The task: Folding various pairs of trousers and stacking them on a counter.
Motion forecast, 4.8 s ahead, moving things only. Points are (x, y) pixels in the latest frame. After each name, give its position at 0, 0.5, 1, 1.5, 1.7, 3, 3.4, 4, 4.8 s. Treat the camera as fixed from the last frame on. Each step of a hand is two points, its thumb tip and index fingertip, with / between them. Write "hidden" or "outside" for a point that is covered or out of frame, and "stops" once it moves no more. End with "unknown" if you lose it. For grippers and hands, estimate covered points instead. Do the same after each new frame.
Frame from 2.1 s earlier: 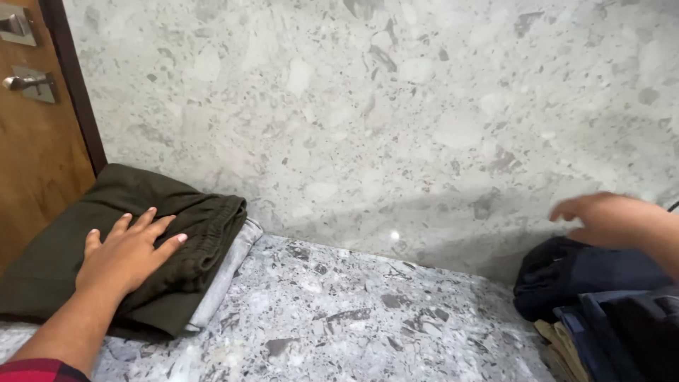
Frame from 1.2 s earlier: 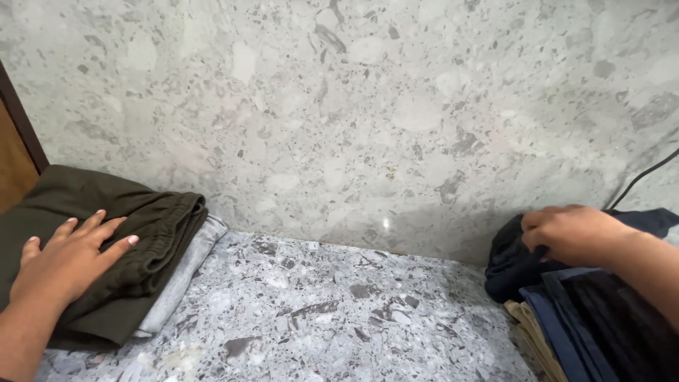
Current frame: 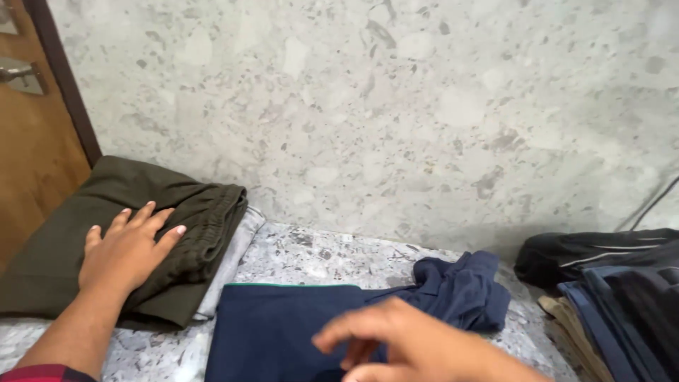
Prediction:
navy track pants with green piping: (355, 305) (349, 329) (371, 334) (372, 322) (370, 319) (338, 300) (329, 298) (320, 287) (305, 280)
left hand: (180, 234)/(166, 209) (247, 257)/(244, 233) (307, 313)/(303, 299) (354, 335)/(344, 284) (356, 358)/(352, 292) (197, 193)/(217, 182) (201, 260)/(202, 211) (28, 171)/(35, 162) outside
right hand: (351, 381)/(326, 338) (438, 314)/(442, 290) (480, 308)/(492, 285) (482, 319)/(510, 305) (479, 326)/(503, 293) (429, 308)/(445, 314) (430, 307)/(447, 316) (430, 306)/(443, 310) (426, 298)/(437, 300)

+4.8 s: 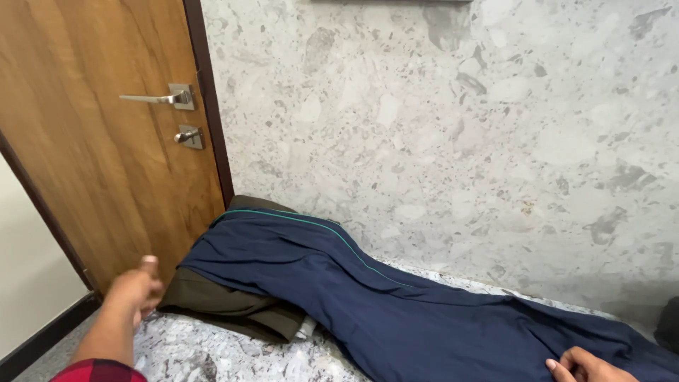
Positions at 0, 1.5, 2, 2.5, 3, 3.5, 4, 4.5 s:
navy track pants with green piping: (403, 318) (398, 318) (393, 319) (402, 331) (422, 357) (420, 339) (377, 325) (369, 322)
left hand: (146, 258)/(153, 274) (193, 232)/(185, 244) (143, 195)/(114, 169) (167, 263)/(154, 260) (428, 351)/(413, 341) (423, 338)/(406, 290) outside/(547, 354) (513, 379)/(493, 324)
right hand: (550, 362)/(565, 368) outside/(446, 368) outside/(459, 367) outside (479, 380)/(477, 345) (523, 354)/(557, 321) outside/(634, 373) outside/(627, 373)

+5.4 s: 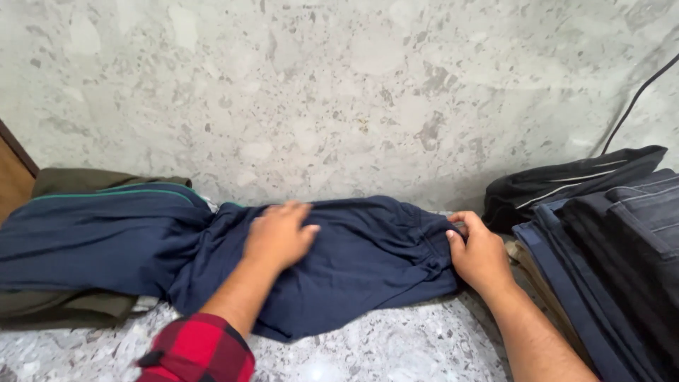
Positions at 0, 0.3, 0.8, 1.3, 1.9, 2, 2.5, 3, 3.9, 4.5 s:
navy track pants with green piping: (239, 260) (236, 259) (254, 248) (263, 241) (262, 244) (262, 245) (269, 242) (269, 244) (287, 265) (297, 263)
left hand: (314, 230)/(306, 205) (424, 199)/(419, 178) (435, 205)/(421, 201) (437, 198)/(422, 197) (424, 190)/(415, 190) (433, 200)/(421, 197) (455, 226)/(441, 223) (445, 211)/(417, 218) (328, 213)/(331, 208) (283, 271)/(288, 238)
right hand: (450, 232)/(457, 219) (451, 242)/(464, 209) (452, 249)/(466, 219) (456, 261)/(473, 233) (450, 253)/(462, 251) (445, 259)/(468, 260) (464, 272)/(458, 254) (464, 258)/(471, 250) (376, 254)/(375, 211) (362, 280)/(375, 233)

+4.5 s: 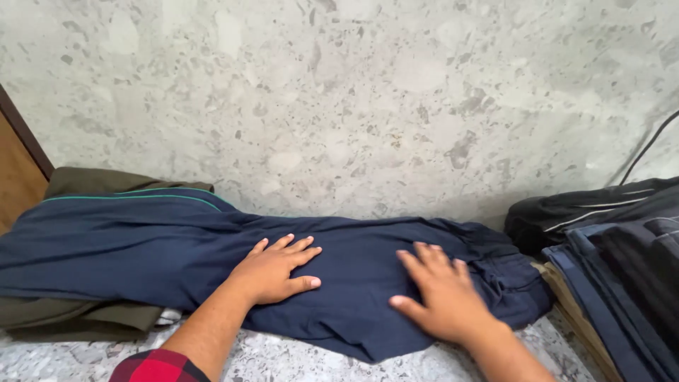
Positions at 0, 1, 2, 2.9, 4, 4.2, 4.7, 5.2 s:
navy track pants with green piping: (329, 278) (282, 260) (301, 279) (271, 258) (230, 228) (238, 233) (248, 288) (219, 261)
left hand: (316, 286)/(318, 251) (313, 275)/(316, 251) (287, 339)/(294, 284) (300, 316)/(293, 295) (231, 265)/(225, 261) (231, 276)/(227, 264) (228, 285)/(219, 282) (175, 246)/(170, 221)
right hand: (398, 300)/(409, 252) (345, 279)/(342, 239) (346, 295)/(330, 254) (244, 205)/(242, 201) (204, 175)/(216, 172) (212, 193)/(221, 189) (223, 251)/(212, 206) (245, 289)/(247, 245)

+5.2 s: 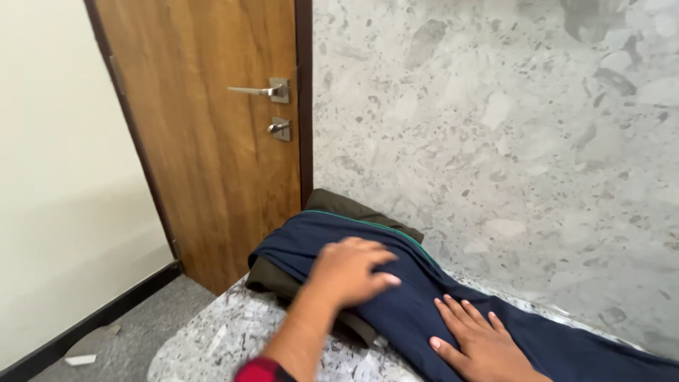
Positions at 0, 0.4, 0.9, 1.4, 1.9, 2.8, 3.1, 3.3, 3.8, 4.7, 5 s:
navy track pants with green piping: (419, 308) (423, 311) (421, 312) (414, 304) (422, 309) (445, 307) (450, 305) (441, 306) (411, 304) (434, 304) (433, 304)
left hand: (396, 282)/(391, 259) (266, 232)/(263, 247) (251, 245)/(234, 230) (220, 207)/(177, 204) (290, 208)/(279, 155) (353, 271)/(355, 257) (346, 357)/(381, 294) (348, 275)/(353, 249) (192, 171)/(199, 172) (353, 230)/(352, 203) (372, 267)/(372, 240)
right hand: (434, 346)/(439, 302) (438, 350)/(446, 308) (440, 358)/(448, 313) (434, 354)/(443, 313) (433, 354)/(438, 312) (431, 354)/(434, 309) stops

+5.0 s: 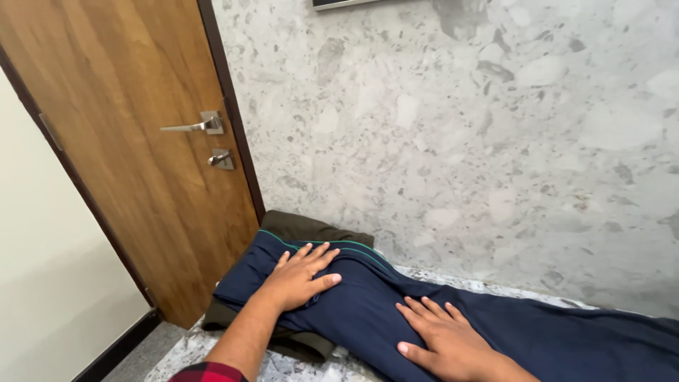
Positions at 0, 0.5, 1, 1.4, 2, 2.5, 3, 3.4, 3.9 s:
navy track pants with green piping: (403, 302) (491, 330) (454, 348) (434, 326) (428, 321) (420, 322) (409, 311) (426, 320) (445, 334)
left hand: (338, 279)/(336, 252) (430, 354)/(416, 346) (433, 365)/(409, 350) (431, 362)/(408, 348) (428, 362)/(405, 351) (429, 363)/(401, 352) (429, 366)/(401, 353) (431, 361)/(405, 350) (428, 365)/(405, 348)
right hand: (404, 352)/(403, 307) (420, 338)/(416, 301) (421, 296)/(431, 282) (379, 254)/(378, 250) (378, 253)/(384, 253) (362, 266)/(358, 251) (370, 240)/(370, 236) (394, 268)/(396, 260) (426, 294)/(424, 283)

